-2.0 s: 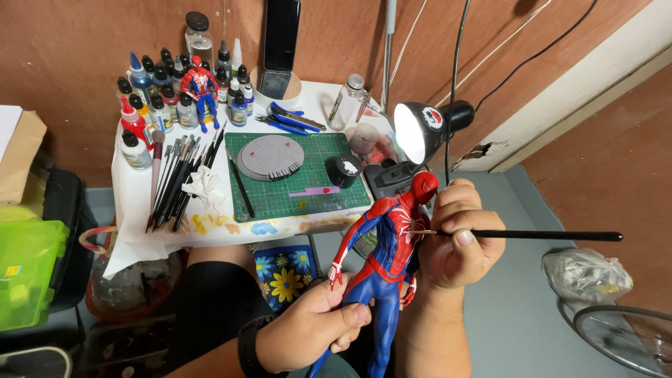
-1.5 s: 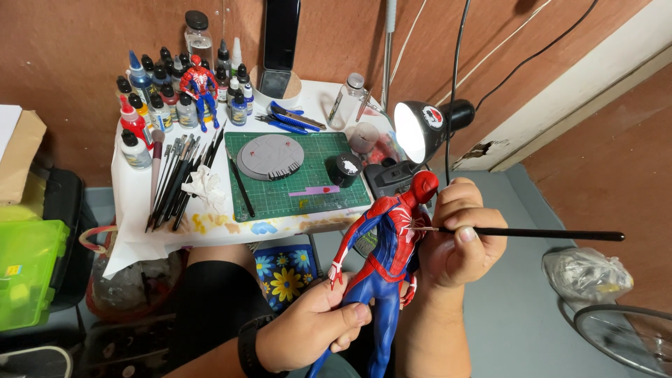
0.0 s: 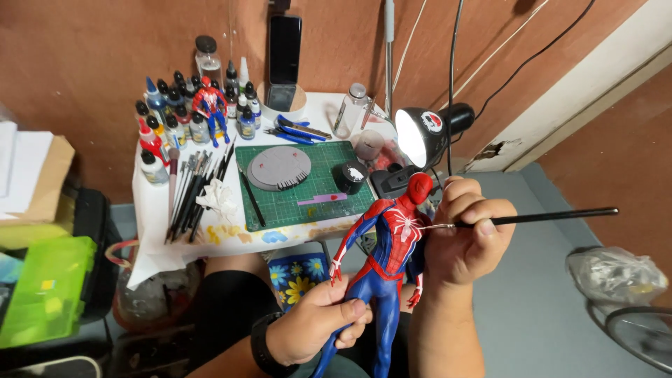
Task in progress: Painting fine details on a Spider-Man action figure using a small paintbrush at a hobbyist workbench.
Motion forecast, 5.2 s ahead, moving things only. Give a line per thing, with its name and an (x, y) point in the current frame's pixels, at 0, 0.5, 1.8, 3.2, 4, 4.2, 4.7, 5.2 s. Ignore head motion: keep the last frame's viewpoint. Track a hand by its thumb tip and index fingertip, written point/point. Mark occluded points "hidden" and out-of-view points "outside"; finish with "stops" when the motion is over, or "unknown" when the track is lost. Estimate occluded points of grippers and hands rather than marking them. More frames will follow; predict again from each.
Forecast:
long black fine-tip paintbrush: (520, 218) (532, 222) (501, 269) (510, 285) stops
left hand: (365, 305)/(373, 298) (358, 300)/(366, 296) (360, 295)/(359, 293) (371, 309)/(375, 305) (370, 308)/(375, 304) (370, 307)/(367, 309) (370, 307)/(367, 309) (370, 308)/(372, 304)
right hand: (481, 221)/(469, 222) (489, 223)/(476, 220) (462, 250)/(460, 241) (456, 261)/(448, 258) stops

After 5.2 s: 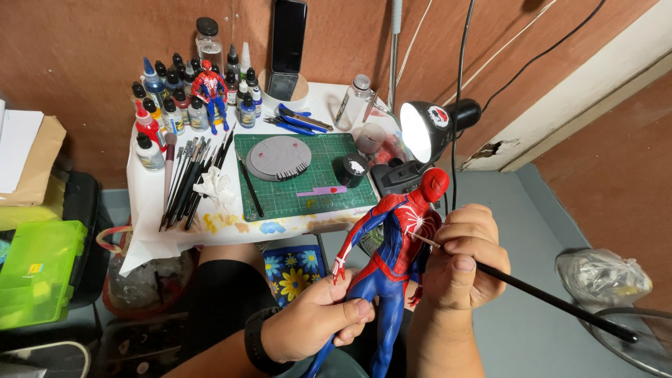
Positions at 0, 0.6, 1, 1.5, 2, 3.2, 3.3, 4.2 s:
large Spider-Man figure: (392, 266) (391, 266) (391, 266) (391, 267) (391, 266) (390, 267) (390, 266) (307, 221)
long black fine-tip paintbrush: (516, 282) (515, 281) (515, 282) (514, 282) (514, 281) (515, 280) (516, 282) (497, 256)
left hand: (369, 304)/(371, 300) (368, 304)/(383, 290) (367, 304)/(379, 297) (368, 306)/(377, 297) (369, 306)/(379, 297) (367, 306)/(375, 298) (368, 306)/(374, 299) (297, 259)/(304, 212)
right hand: (463, 257)/(453, 252) (461, 259)/(451, 254) (460, 257)/(450, 254) (459, 258)/(450, 255) (459, 257)/(449, 254) (460, 256)/(450, 254) (460, 259)/(450, 255) (470, 245)/(457, 236)

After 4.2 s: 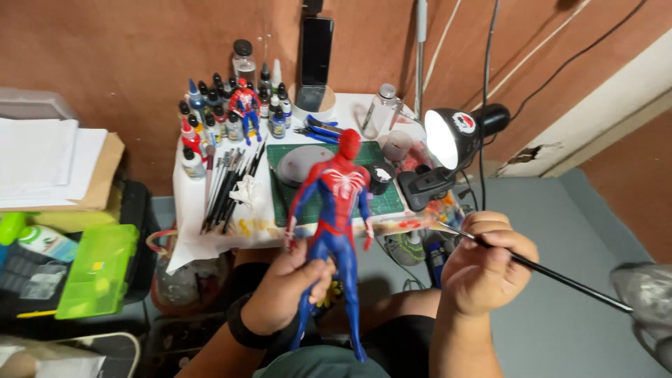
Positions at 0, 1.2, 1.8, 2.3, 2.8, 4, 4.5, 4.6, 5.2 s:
large Spider-Man figure: (335, 226) (311, 99) stops
long black fine-tip paintbrush: (528, 264) (404, 295) (407, 300) (409, 297) stops
left hand: (325, 262)/(332, 218) (311, 125)/(311, 98) (312, 124)/(310, 100) (314, 124)/(312, 99) (313, 125)/(313, 102) (312, 124)/(313, 99) stops
right hand: (499, 252)/(486, 242) (394, 285)/(389, 281) (393, 290)/(390, 285) (395, 288)/(393, 283) stops

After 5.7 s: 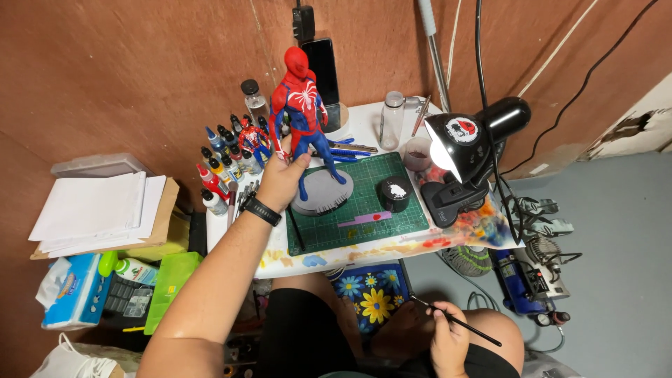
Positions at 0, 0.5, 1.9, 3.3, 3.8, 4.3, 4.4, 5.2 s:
long black fine-tip paintbrush: (454, 319) (454, 320) (443, 324) (434, 325) (431, 322) (427, 321) (427, 321) (427, 327)
white paint bottle with black cap: (213, 203) (213, 203) (209, 204) (289, 352) (295, 359) (304, 363) (314, 363) (311, 377)
left hand: (308, 154)/(305, 131) (311, 158)/(311, 144) (209, 215)/(195, 206) (303, 354)/(314, 342) (316, 361)/(324, 354) (316, 370)/(326, 354) (310, 372)/(324, 360) outside
right hand: (439, 310)/(435, 305) (438, 308)/(434, 306) (432, 310)/(426, 303) (425, 311)/(415, 303) (422, 308)/(413, 301) (412, 309)/(409, 304) stops

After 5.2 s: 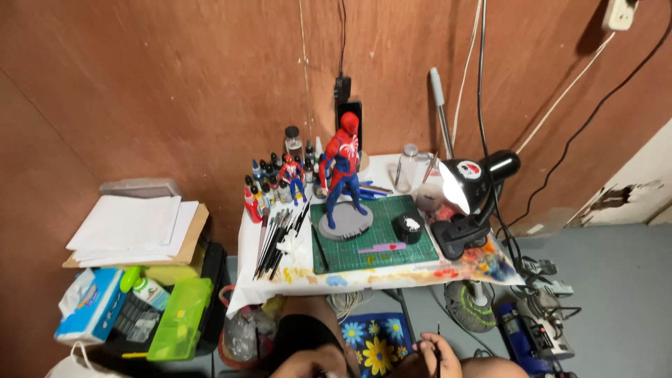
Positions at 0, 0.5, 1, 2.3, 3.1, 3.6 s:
long black fine-tip paintbrush: (438, 353) (438, 352) (436, 340) (401, 374) (409, 347) (430, 354)
white paint bottle with black cap: (342, 370) (344, 373) (340, 357) (361, 365) (374, 354) (387, 347)
left hand: outside/(352, 377) outside/(352, 361) outside/(352, 370) (365, 375)/(366, 351) (376, 363)/(381, 343) (385, 352)/(392, 346)
right hand: (423, 332)/(419, 331) (422, 335)/(420, 333) (422, 334)/(420, 331) (378, 358)/(381, 366) (386, 355)/(388, 347) (410, 351)/(407, 336)

